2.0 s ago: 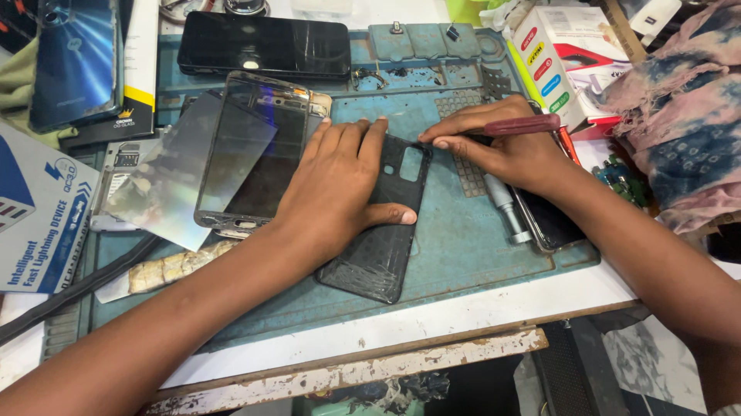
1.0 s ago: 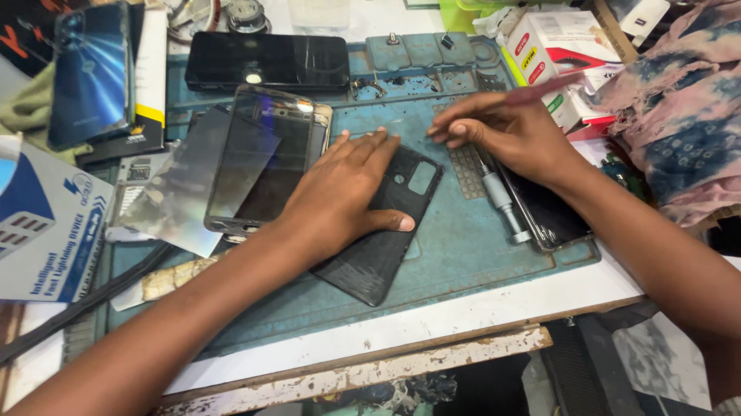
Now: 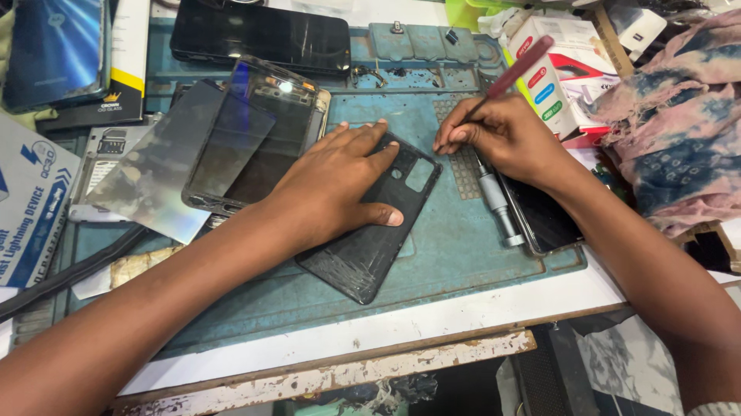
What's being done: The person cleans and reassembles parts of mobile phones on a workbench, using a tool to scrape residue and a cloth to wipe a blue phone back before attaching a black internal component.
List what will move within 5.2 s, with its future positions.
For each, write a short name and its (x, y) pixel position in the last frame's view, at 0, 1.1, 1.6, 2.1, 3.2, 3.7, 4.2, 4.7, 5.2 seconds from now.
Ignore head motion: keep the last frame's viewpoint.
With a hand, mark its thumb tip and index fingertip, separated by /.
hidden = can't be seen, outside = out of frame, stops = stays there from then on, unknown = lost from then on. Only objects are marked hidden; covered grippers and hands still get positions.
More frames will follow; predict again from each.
phone back cover, black inside and blue outside: (368, 220) (433, 161) (357, 188) (319, 165) (367, 193) (354, 122) (298, 102) (302, 102) (367, 194)
red-handled scraping tool: (492, 92) (568, 51) (562, 57) (547, 65) (496, 107) (528, 81) (424, 145) (425, 103) (535, 107)
left hand: (397, 227)/(394, 145) (442, 217)/(460, 123) (375, 227)/(406, 163) (312, 208)/(363, 127) (373, 234)/(399, 168) (355, 176)/(365, 95) (340, 146)/(333, 71) (339, 149)/(339, 79) (379, 240)/(409, 186)
right hand: (452, 134)/(443, 140) (512, 76)/(500, 73) (512, 73)/(494, 80) (497, 84)/(482, 88) (456, 145)/(448, 154) (481, 112)/(466, 117) (434, 159)/(423, 166) (438, 119)/(437, 107) (511, 117)/(491, 129)

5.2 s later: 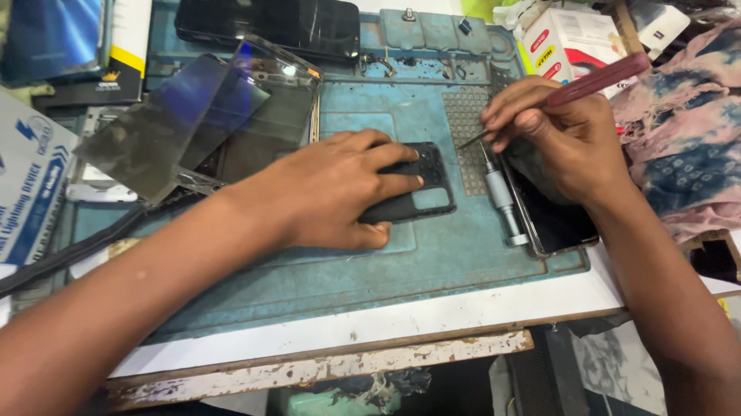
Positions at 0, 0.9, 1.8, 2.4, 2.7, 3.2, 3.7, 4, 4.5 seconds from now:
red-handled scraping tool: (550, 102) (531, 105) (520, 110) (513, 111) (517, 106) (528, 101) (512, 104) (515, 105) (518, 100)
right hand: (524, 111)/(502, 124) (495, 126)/(482, 140) (494, 129)/(484, 149) (491, 131)/(480, 150) (491, 123)/(477, 139) (503, 115)/(488, 130) (491, 124)/(481, 145) stops

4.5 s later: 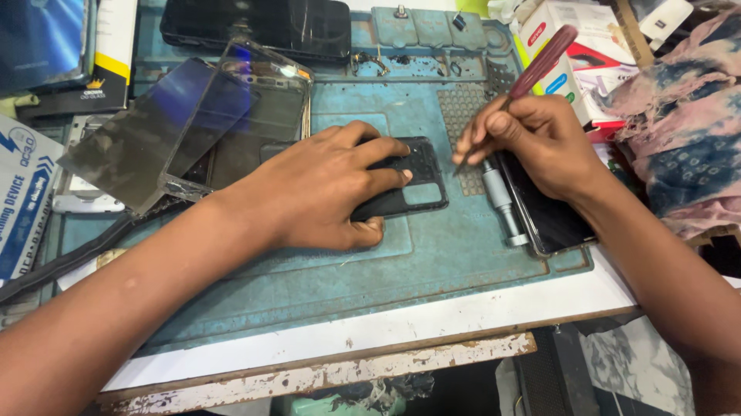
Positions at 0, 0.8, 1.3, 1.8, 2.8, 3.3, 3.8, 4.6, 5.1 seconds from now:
red-handled scraping tool: (512, 98) (454, 172) (464, 187) (472, 115) (500, 127) (527, 116) stops
left hand: (374, 227)/(401, 177) (375, 228)/(407, 168) (384, 226)/(395, 140) (384, 224)/(394, 137) stops
right hand: (485, 122)/(473, 144) (460, 178)/(447, 160) (469, 198)/(460, 178) (474, 131)/(472, 128) (480, 145)/(479, 139) (475, 163)/(467, 162) stops

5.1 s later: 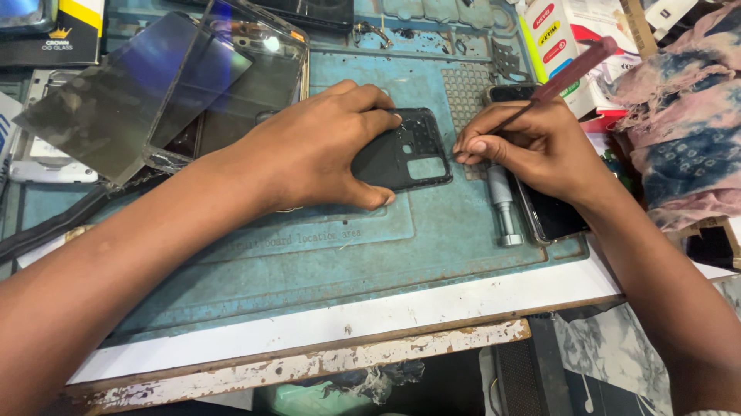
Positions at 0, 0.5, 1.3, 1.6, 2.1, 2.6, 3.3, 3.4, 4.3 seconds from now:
phone back cover, black inside and blue outside: (359, 154) (361, 152) (360, 151) (361, 151) (363, 149) (362, 151) (363, 150) (362, 149) (368, 139)
red-handled scraping tool: (533, 102) (532, 99) (540, 85) (535, 107) (537, 96) (538, 98) (562, 95) (560, 96) (557, 124)
right hand: (474, 143)/(465, 145) (475, 140)/(467, 140) (482, 137)/(473, 141) (480, 156)/(471, 157) (483, 148)/(477, 153) (482, 150)/(473, 157) (503, 136)/(487, 136) (501, 136)/(486, 139) (502, 123)/(485, 123)

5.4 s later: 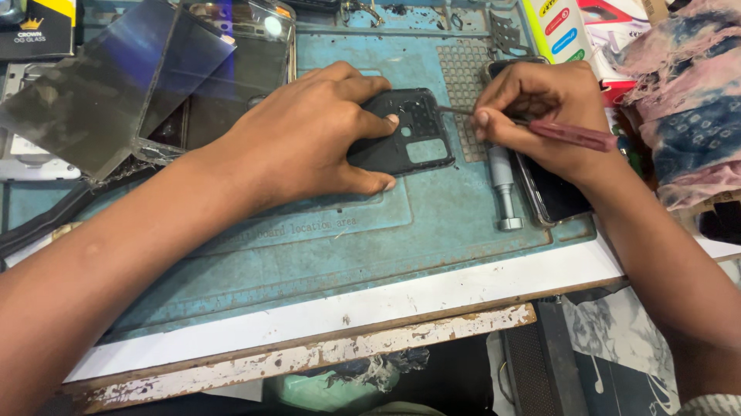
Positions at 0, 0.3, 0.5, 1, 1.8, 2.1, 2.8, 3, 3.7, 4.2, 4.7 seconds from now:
phone back cover, black inside and blue outside: (359, 136) (358, 135) (358, 135) (359, 134) (356, 136) (360, 135) (357, 140) (358, 134) (350, 144) (348, 113) (357, 110)
red-handled scraping tool: (527, 124) (531, 120) (533, 119) (533, 116) (535, 124) (531, 127) (525, 127) (523, 123) (513, 121) (502, 147) (499, 164)
left hand: (382, 187)/(391, 123) (381, 186)/(389, 125) (380, 187)/(389, 122) (379, 186)/(387, 125) (380, 188)/(390, 125) (382, 191)/(392, 125) (385, 195)/(392, 128) (384, 192)/(391, 125) (368, 219)/(393, 47) (346, 182)/(370, 50) (347, 181)/(385, 48)
right hand: (482, 113)/(495, 115) (483, 117)/(498, 120) (486, 117)/(499, 119) (484, 108)/(498, 115) (482, 117)/(497, 121) (479, 122)/(496, 125) (476, 127)/(491, 129) (475, 124)/(489, 126) (471, 128)/(477, 121) (460, 139)/(476, 125) (450, 139)/(470, 132)

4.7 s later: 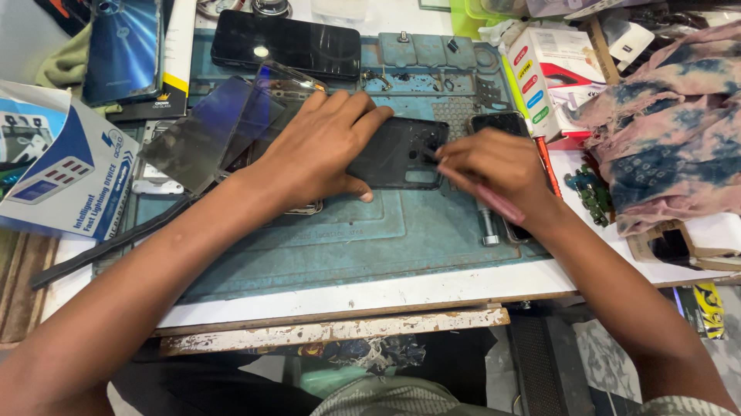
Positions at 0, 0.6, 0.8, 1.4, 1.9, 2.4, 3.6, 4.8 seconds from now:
phone back cover, black inside and blue outside: (370, 150) (355, 135) (313, 75) (318, 78) (343, 81) (411, 118) (410, 150) (410, 150)
red-handled scraping tool: (475, 187) (511, 170) (529, 158) (515, 162) (514, 159) (537, 147) (592, 139) (569, 146)
gold-edged phone body: (289, 148) (289, 148) (289, 148) (289, 148) (289, 148) (289, 148) (297, 159) (270, 122)
left hand: (365, 200)/(390, 109) (334, 99)/(351, 86) (335, 64)/(351, 76) (223, 18)/(403, 95) (309, 35)/(408, 88) (395, 141)/(381, 81) (344, 216)/(312, 167) (249, 194)/(297, 133)
right hand: (439, 169)/(452, 164) (474, 149)/(488, 142) (501, 126)/(520, 121) (485, 138)/(505, 130) (484, 136)/(501, 128) (511, 113)/(528, 108) (581, 102)/(591, 110) (557, 109)/(566, 114)

